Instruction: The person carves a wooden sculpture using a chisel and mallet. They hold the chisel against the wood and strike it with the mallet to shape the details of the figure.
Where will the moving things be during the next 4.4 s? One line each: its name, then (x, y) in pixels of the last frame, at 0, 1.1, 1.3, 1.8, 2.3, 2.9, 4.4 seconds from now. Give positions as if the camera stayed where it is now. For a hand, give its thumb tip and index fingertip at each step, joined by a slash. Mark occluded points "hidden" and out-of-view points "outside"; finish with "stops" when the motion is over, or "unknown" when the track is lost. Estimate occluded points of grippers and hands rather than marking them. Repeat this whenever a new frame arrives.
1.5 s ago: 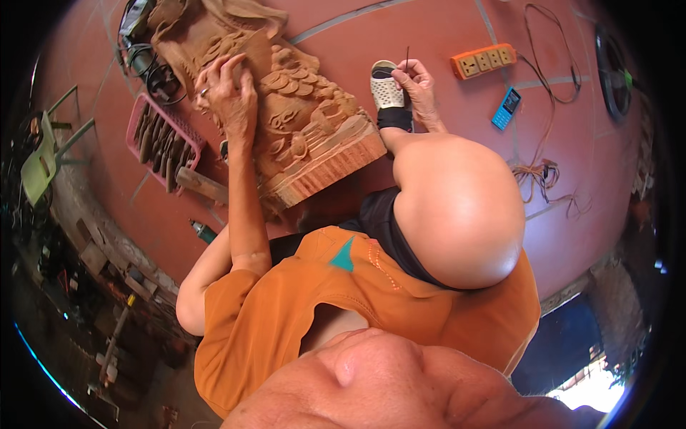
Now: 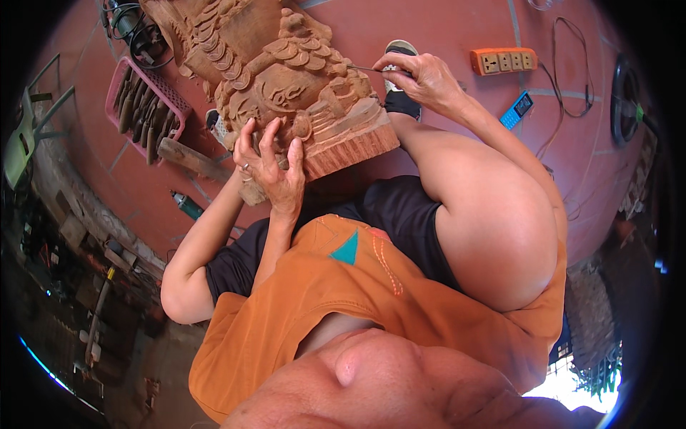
thin carving chisel with dark handle: (403, 73) (398, 72) (395, 71) (394, 74) (379, 74) (387, 81) (385, 75)
right hand: (384, 74)/(379, 65) (379, 71)/(375, 63) (375, 71)/(372, 64) (376, 72)/(371, 67) (362, 69)/(355, 69) (369, 72)/(362, 69) (363, 70)/(359, 67)

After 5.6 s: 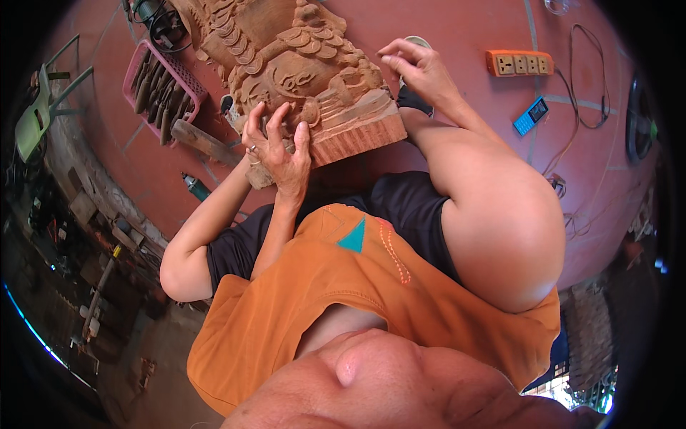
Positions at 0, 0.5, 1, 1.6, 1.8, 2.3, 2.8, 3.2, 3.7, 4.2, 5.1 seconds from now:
thin carving chisel with dark handle: (409, 66) (400, 59) (398, 59) (393, 56) (381, 56) (385, 57) (391, 61) (390, 57) (385, 58) (392, 63) (379, 63)
right hand: (388, 58)/(382, 56) (378, 57)/(373, 52) (373, 55)/(373, 51) (367, 51)/(365, 47) (359, 51)/(356, 49) (366, 54)/(363, 49) (369, 58)/(366, 53) (367, 56)/(361, 50) (362, 53)/(356, 49) (371, 61)/(366, 57) (358, 56)/(353, 57)

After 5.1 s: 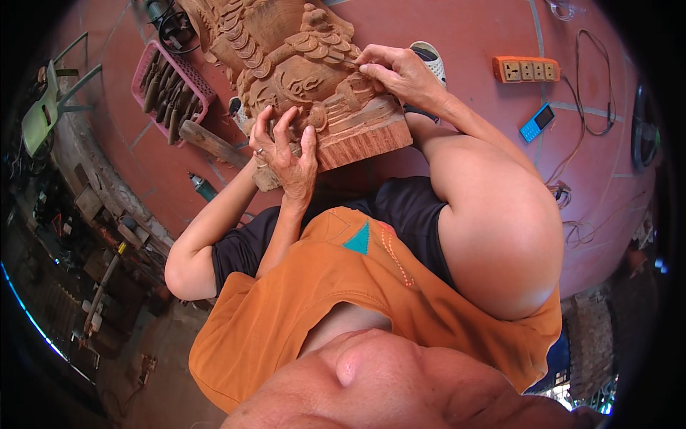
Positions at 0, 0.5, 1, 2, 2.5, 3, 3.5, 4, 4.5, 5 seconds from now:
thin carving chisel with dark handle: (386, 69) (406, 68) (404, 66) (397, 65) (404, 68) (428, 28) (500, 40) (369, 75) (73, 152) (144, 133)
right hand: (365, 61)/(360, 61) (382, 64)/(377, 61) (381, 62)/(377, 58) (374, 56)/(372, 56) (378, 63)/(376, 62) (420, 26)/(414, 21) outside outside (38, 175)/(46, 154) (127, 98)/(132, 91)

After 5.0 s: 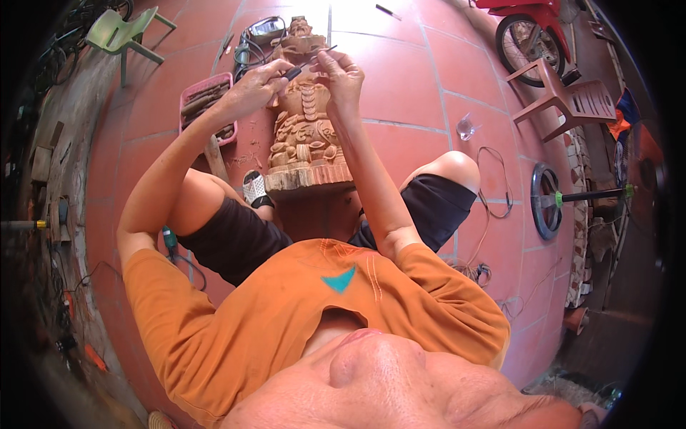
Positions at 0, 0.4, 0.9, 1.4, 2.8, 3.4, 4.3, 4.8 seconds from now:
thin carving chisel with dark handle: (297, 70) (310, 83) (346, 92) (351, 121) (348, 120) (349, 120) (346, 118) (347, 113)
left hand: (285, 81)/(296, 72) (297, 90)/(305, 82) (309, 89)/(317, 75) (278, 92)/(280, 82) (287, 114)/(281, 100) unknown
right hand: (322, 53)/(321, 54) (364, 66)/(357, 65) (353, 71)/(346, 70) (326, 107)/(327, 104) (328, 106)/(325, 107) (327, 108)/(326, 106) (326, 104)/(325, 102) (327, 103)/(322, 101)

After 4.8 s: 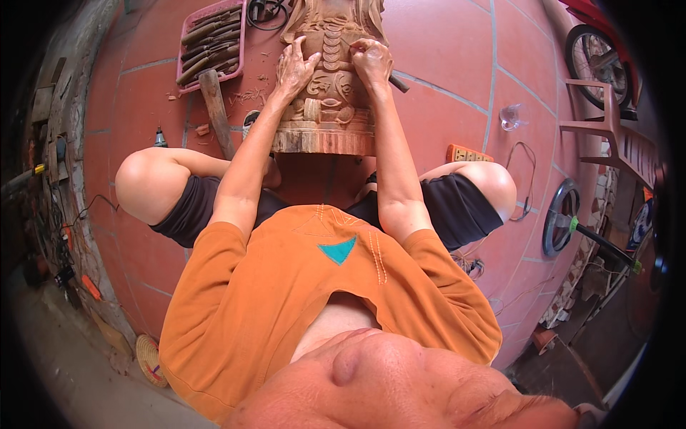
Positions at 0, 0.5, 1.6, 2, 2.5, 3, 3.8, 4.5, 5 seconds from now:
thin carving chisel with dark handle: (378, 66) (373, 69) (381, 60) (384, 22) (389, 35) (400, 38) (386, 31) (387, 33) (393, 34)
right hand: (356, 49)/(351, 46) (353, 46)/(352, 43) (358, 40)/(354, 37) (358, 23)/(355, 26) (358, 29)/(353, 29) (371, 30)/(367, 27) (361, 33)/(352, 32) (357, 31)/(353, 29) (366, 27)/(360, 24)

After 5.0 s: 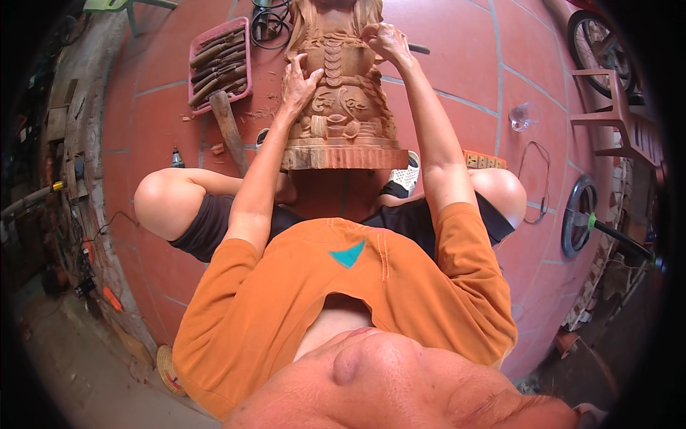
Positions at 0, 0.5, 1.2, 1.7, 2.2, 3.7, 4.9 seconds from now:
thin carving chisel with dark handle: (394, 43) (390, 45) (398, 52) (389, 51) (390, 69) (385, 76) (382, 86)
right hand: (367, 38)/(361, 36) (363, 45)/(357, 43) (373, 43)/(366, 41) (364, 41)/(359, 40) (359, 57)/(359, 55) (355, 60)/(356, 59) (357, 67)/(353, 66)

